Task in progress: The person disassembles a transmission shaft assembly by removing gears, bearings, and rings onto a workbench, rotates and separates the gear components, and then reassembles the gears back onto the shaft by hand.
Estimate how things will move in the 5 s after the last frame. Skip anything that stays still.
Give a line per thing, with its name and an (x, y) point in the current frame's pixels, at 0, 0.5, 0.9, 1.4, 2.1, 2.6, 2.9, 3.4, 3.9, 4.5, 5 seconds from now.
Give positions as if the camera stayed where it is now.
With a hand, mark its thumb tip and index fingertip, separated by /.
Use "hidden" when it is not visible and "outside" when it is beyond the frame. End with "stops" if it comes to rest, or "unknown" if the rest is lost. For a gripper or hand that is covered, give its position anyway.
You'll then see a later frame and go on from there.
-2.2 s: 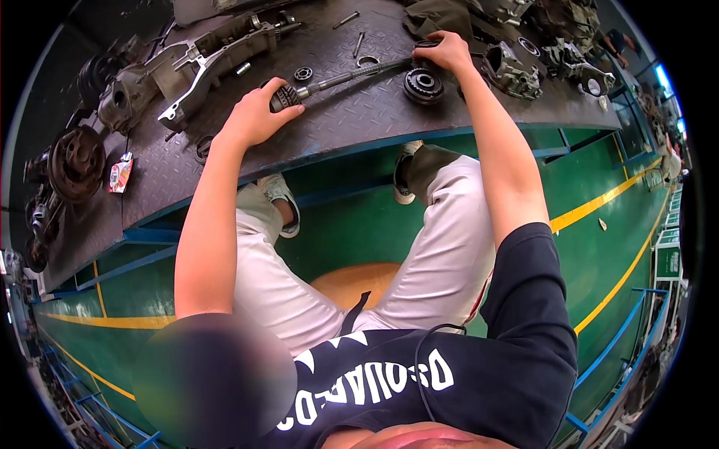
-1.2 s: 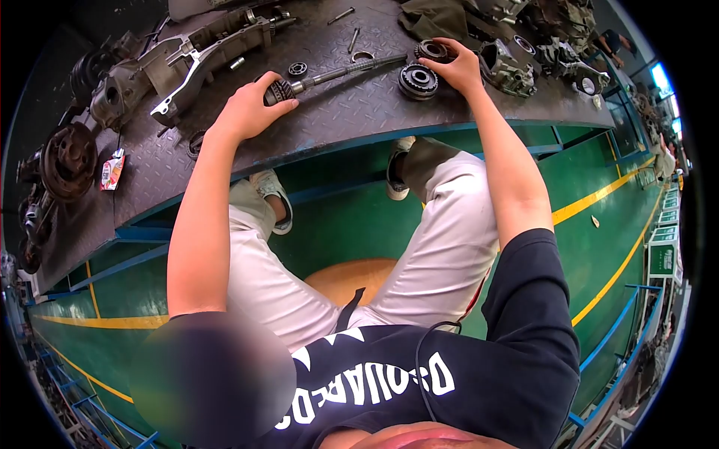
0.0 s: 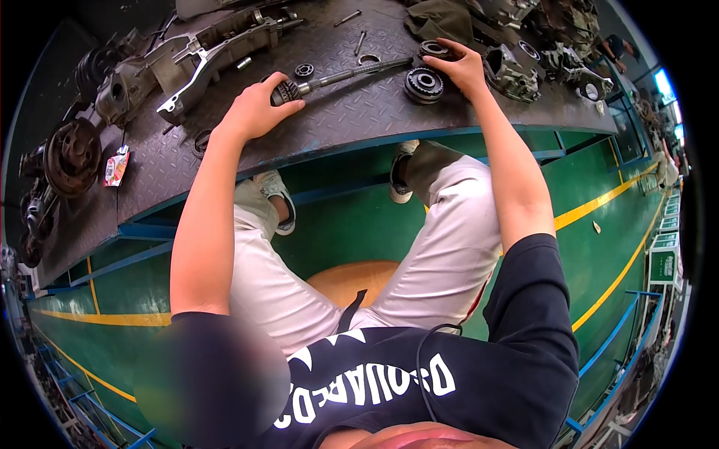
large helical steel gear: (437, 51) (436, 54) (437, 54) (445, 50) (436, 63) (426, 56) (380, 49) (331, 48) (341, 49) (346, 41) (334, 57)
left hand: (302, 105)/(285, 82) (300, 105)/(285, 82) (300, 105)/(285, 81) (300, 105)/(285, 82) (300, 103)/(285, 81) (300, 104)/(284, 78) (320, 92)/(308, 56) (333, 55)/(311, 47) (342, 62)/(322, 53) (339, 50)/(346, 70) (332, 53)/(356, 54)
right hand: (427, 59)/(436, 41) (426, 62)/(434, 45) (422, 63)/(432, 39) (430, 52)/(442, 42) (424, 77)/(423, 53) (415, 57)/(417, 49) (388, 22)/(368, 40) (341, 18)/(320, 37) (348, 19)/(333, 37) (351, 24)/(344, 29) (327, 53)/(320, 31)

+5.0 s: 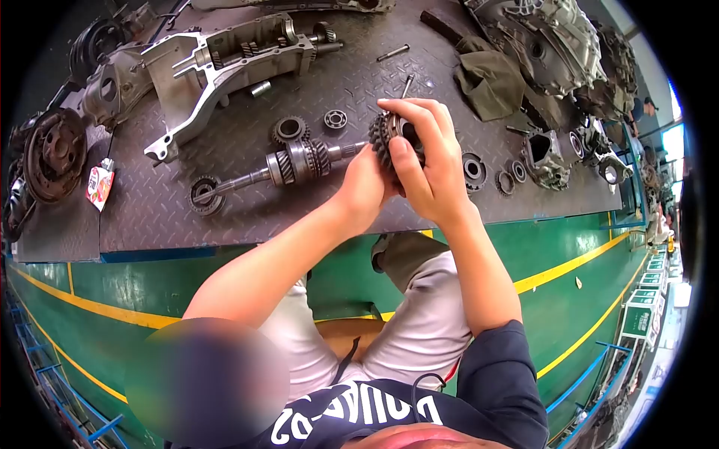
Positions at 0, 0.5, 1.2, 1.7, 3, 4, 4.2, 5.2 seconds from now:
large helical steel gear: (392, 141) (397, 151) (427, 155) (415, 159) (417, 170) (403, 157) (408, 158) (478, 171)
left hand: (388, 129)/(414, 135) (380, 140)/(410, 138) (424, 176)/(403, 167) (423, 166)/(406, 148) (415, 156)/(411, 154) (398, 152)/(396, 127) (404, 155)/(400, 126) (408, 178)/(405, 137)
right hand: (389, 143)/(387, 105) (399, 155)/(398, 109) (456, 130)/(411, 120) (448, 131)/(402, 137) (457, 161)/(420, 152) (430, 160)/(407, 150) (432, 167)/(413, 151) (473, 191)/(484, 167)

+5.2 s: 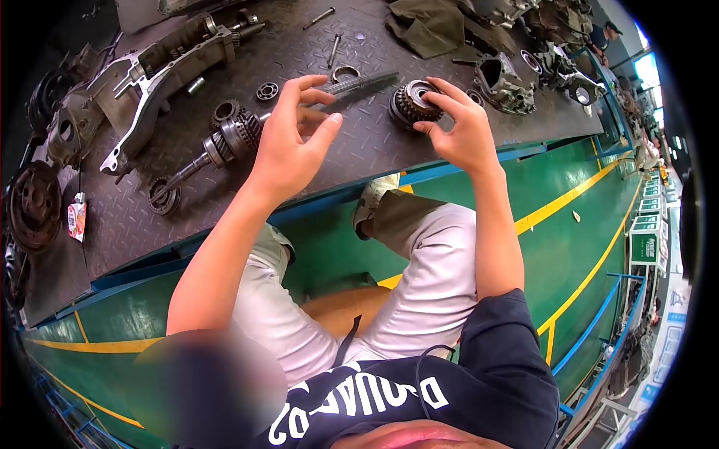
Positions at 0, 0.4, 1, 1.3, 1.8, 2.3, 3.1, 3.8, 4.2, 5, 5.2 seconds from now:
large helical steel gear: (421, 101) (417, 99) (417, 99) (417, 99) (417, 100) (425, 102) (373, 102) (418, 89) (420, 90) (422, 97) (419, 96)
left hand: (337, 120)/(326, 83) (336, 127)/(328, 89) (338, 137)/(338, 97) (341, 149)/(347, 113) (338, 150)/(344, 115) (336, 150)/(343, 116) (364, 100)/(373, 119) (416, 86)/(400, 78) (412, 81)/(408, 81) (399, 88)/(400, 79) (376, 87)/(381, 75)
right hand: (422, 123)/(426, 95) (416, 116)/(425, 94) (406, 120)/(420, 67) (408, 120)/(416, 74) (409, 118)/(416, 76) (417, 114)/(431, 93) (390, 86)/(360, 111) (427, 86)/(425, 81) (427, 85)/(433, 80) (413, 113)/(429, 69) (410, 117)/(427, 79)

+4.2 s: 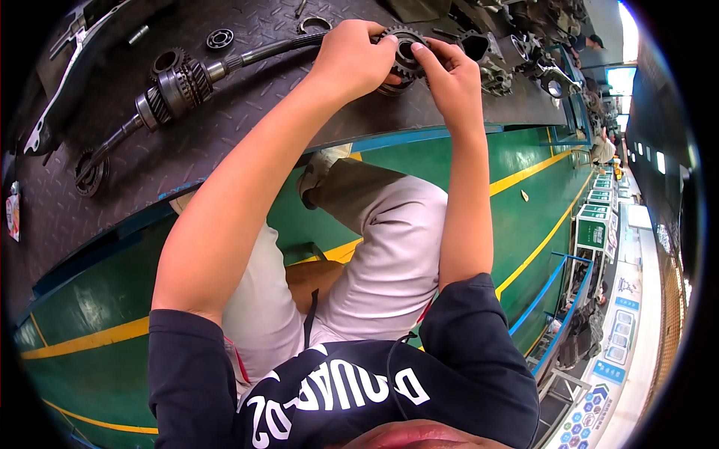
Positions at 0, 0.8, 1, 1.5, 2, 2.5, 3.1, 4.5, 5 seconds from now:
large helical steel gear: (403, 53) (404, 60) (401, 58) (399, 59) (396, 53) (391, 52) (388, 64) hidden hidden
left hand: (398, 41)/(390, 41) (381, 47)/(382, 37) (356, 41)/(362, 29) (288, 52)/(298, 35) outside (263, 34)/outside (305, 92)/(315, 67) unknown
right hand: (414, 48)/(418, 44) (394, 76)/(418, 32) (389, 79)/(413, 42) (423, 57)/(423, 54) (379, 71)/(406, 29) (374, 80)/(408, 36) (372, 105)/(371, 42) unknown

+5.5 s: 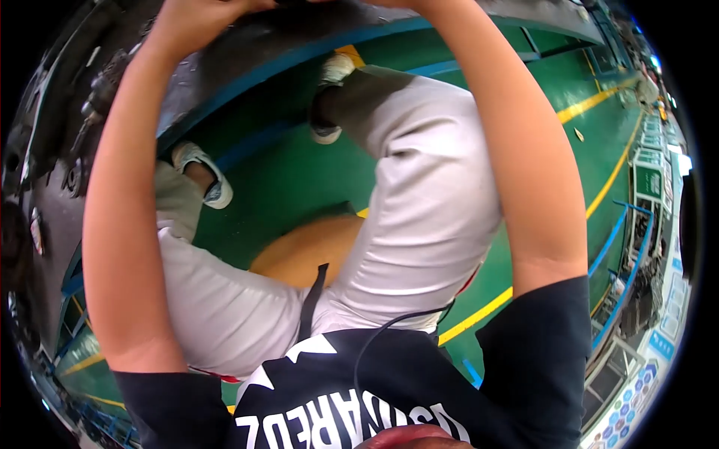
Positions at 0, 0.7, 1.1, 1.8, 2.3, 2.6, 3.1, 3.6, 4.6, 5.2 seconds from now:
left hand: (259, 7)/outside (247, 17)/outside (269, 124)/(261, 49) (265, 107)/(257, 51) (278, 123)/(274, 68) (271, 131)/(268, 77) (252, 146)/(241, 103) (244, 161)/(237, 101) (248, 164)/(241, 109) (248, 173)/(236, 121)
right hand: outside (273, 16)/outside (261, 4)/outside outside outside outside outside outside outside outside

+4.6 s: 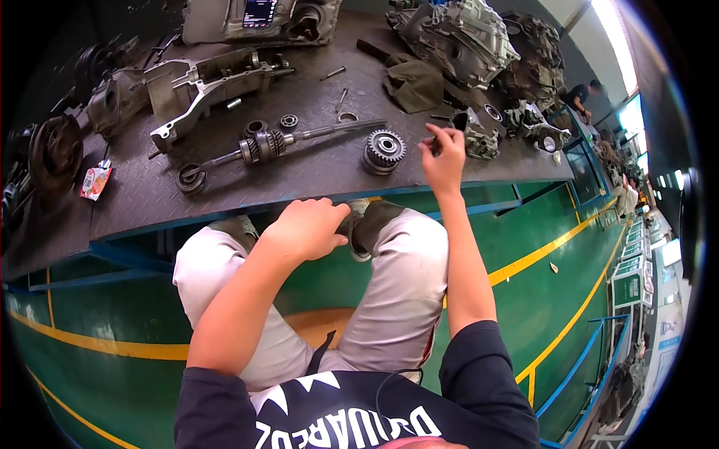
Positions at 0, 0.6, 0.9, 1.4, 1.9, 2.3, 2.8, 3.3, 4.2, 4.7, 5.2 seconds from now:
dark toothed synchronizer ring: (433, 146) (383, 139) (381, 137) (337, 156) (332, 148) stops
thin metal sleeve ring: (347, 118) (347, 118) (347, 118) (347, 118) (347, 118) (347, 118) (362, 109) (380, 99) (388, 141) stops
left hand: (340, 242)/(341, 214) (340, 246)/(339, 219) (341, 248)/(342, 220) (346, 251)/(349, 225) (349, 255)/(350, 229) (352, 259)/(350, 236) (360, 261)/(357, 243) (343, 239)/(342, 215) (345, 254)/(349, 221) stops
right hand: (425, 146)/(427, 127) (381, 157)/(368, 125) (383, 152)/(383, 127) (342, 168)/(340, 141) (346, 143)/(337, 129) (375, 115)/(377, 99) (343, 116)/(340, 102) (384, 104)/(385, 91) (377, 148)/(387, 129) stops

